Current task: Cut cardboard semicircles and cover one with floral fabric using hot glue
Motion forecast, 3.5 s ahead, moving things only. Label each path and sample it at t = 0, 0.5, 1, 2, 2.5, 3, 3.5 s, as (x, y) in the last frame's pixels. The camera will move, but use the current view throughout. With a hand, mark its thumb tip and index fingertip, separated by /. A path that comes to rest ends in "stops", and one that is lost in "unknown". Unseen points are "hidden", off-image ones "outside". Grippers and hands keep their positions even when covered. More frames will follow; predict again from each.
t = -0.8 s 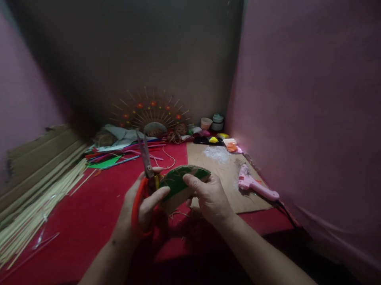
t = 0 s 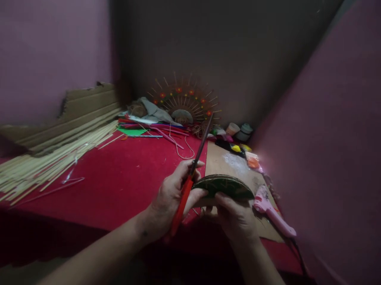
scissors with red and yellow handles: (190, 177) (186, 187) (189, 201) (174, 181) (189, 180) (192, 182) (192, 183)
green-printed cardboard semicircle: (221, 191) (229, 188) (232, 186) (225, 181) (227, 163) (228, 166) (228, 166)
left hand: (205, 188)/(203, 168) (191, 198)/(200, 177) (181, 210)/(194, 183) (171, 191)/(177, 181) (180, 189)/(189, 169) (177, 192)/(189, 178) (180, 194)/(189, 183)
right hand: (214, 192)/(217, 188) (232, 187)/(238, 177) (233, 186)/(240, 176) (228, 178)/(234, 168) (231, 161)/(237, 155) (231, 163)/(237, 157) (230, 165)/(237, 157)

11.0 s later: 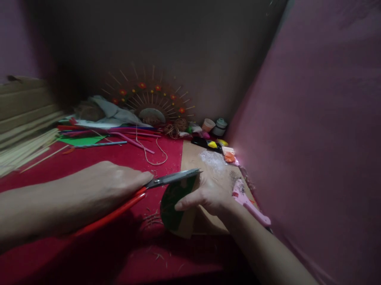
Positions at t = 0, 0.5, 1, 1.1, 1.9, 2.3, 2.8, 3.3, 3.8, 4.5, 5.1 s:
scissors with red and yellow handles: hidden (132, 164) (106, 161) stops
green-printed cardboard semicircle: (180, 203) (179, 199) (185, 169) (187, 167) (186, 170) (186, 174) (188, 171) (182, 178) (180, 176) (179, 179) (182, 176)
plain brown cardboard semicircle: hidden hidden hidden hidden hidden hidden hidden (182, 171) (181, 170) (174, 170) (164, 169)
right hand: (174, 210)/(170, 191) (174, 202)/(172, 190) (180, 171)/(181, 162) (181, 170)/(183, 160) (186, 175)/(183, 172) (188, 175)/(186, 170) (189, 177)/(190, 168) (182, 190)/(180, 178) (180, 191)/(174, 178) (184, 188)/(183, 192) (188, 181)/(182, 184)

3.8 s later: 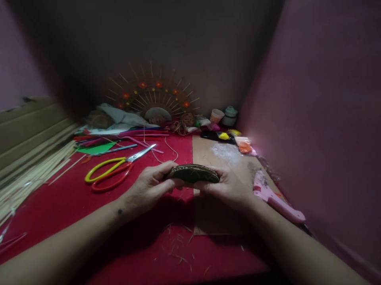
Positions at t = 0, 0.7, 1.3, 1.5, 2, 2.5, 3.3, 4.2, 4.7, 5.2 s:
green-printed cardboard semicircle: (193, 174) (191, 177) (194, 174) (196, 172) (198, 171) (197, 178) (193, 169) (191, 158) (189, 158) (197, 172)
plain brown cardboard semicircle: (193, 168) (185, 168) (175, 169) (176, 166) hidden hidden hidden hidden hidden hidden
left hand: (181, 181)/(184, 180) (187, 184)/(185, 164) (186, 184)/(188, 167) (185, 182)/(186, 163) (179, 165)/(186, 169) (184, 177)/(186, 174) (180, 172)/(180, 170) (176, 164)/(175, 163) (176, 165)/(175, 164) (183, 176)/(181, 178)
right hand: (194, 191)/(186, 177) (198, 187)/(198, 190) (201, 179)/(195, 182) (202, 176)/(196, 179) (200, 172)/(194, 177) (196, 175)/(185, 183) (198, 176)/(195, 167) (212, 156)/(206, 164) (205, 164)/(201, 153) (200, 183)/(198, 171)

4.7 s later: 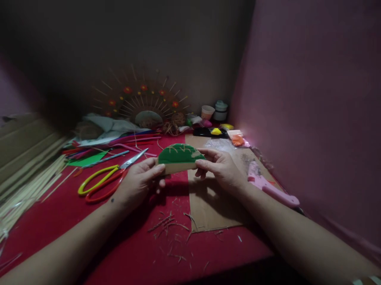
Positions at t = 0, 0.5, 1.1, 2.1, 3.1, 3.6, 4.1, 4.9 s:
green-printed cardboard semicircle: (180, 158) (188, 171) (188, 176) (192, 169) (207, 157) (205, 157) (203, 159) (194, 168)
plain brown cardboard semicircle: hidden hidden (169, 173) (167, 167) (154, 143) (162, 156) (157, 153) (165, 176)
left hand: (167, 167)/(168, 165) (175, 177)/(173, 179) (177, 183)/(179, 179) (171, 177)/(167, 176) (136, 145)/(137, 149) (145, 149)/(147, 154) (145, 151)/(141, 157) (156, 166)/(148, 173)
right hand: (195, 162)/(192, 151) (191, 182)/(189, 170) (190, 183)/(185, 179) (195, 168)/(190, 153) (216, 142)/(199, 146) (207, 152)/(204, 149) (199, 160)/(203, 149) (201, 175)/(192, 165)

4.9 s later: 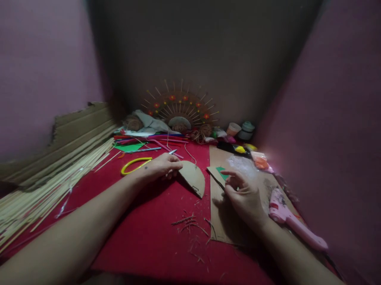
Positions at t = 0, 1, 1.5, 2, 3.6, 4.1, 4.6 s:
scissors with red and yellow handles: (145, 162) (145, 162) (145, 162) (145, 162) (176, 176) (178, 178) (179, 180)
green-printed cardboard semicircle: (221, 177) (222, 166) (220, 166) (224, 169) stops
plain brown cardboard semicircle: (192, 177) (207, 172) (209, 178) (214, 180) stops
left hand: (187, 167)/(178, 171) (194, 161)/(189, 169) (201, 184)/(202, 178) (205, 183)/(202, 185) (173, 192)/(168, 189) unknown
right hand: (227, 186)/(220, 175) (217, 185)/(217, 168) (218, 179)/(216, 169) (217, 185)/(209, 177) (225, 176)/(211, 180) stops

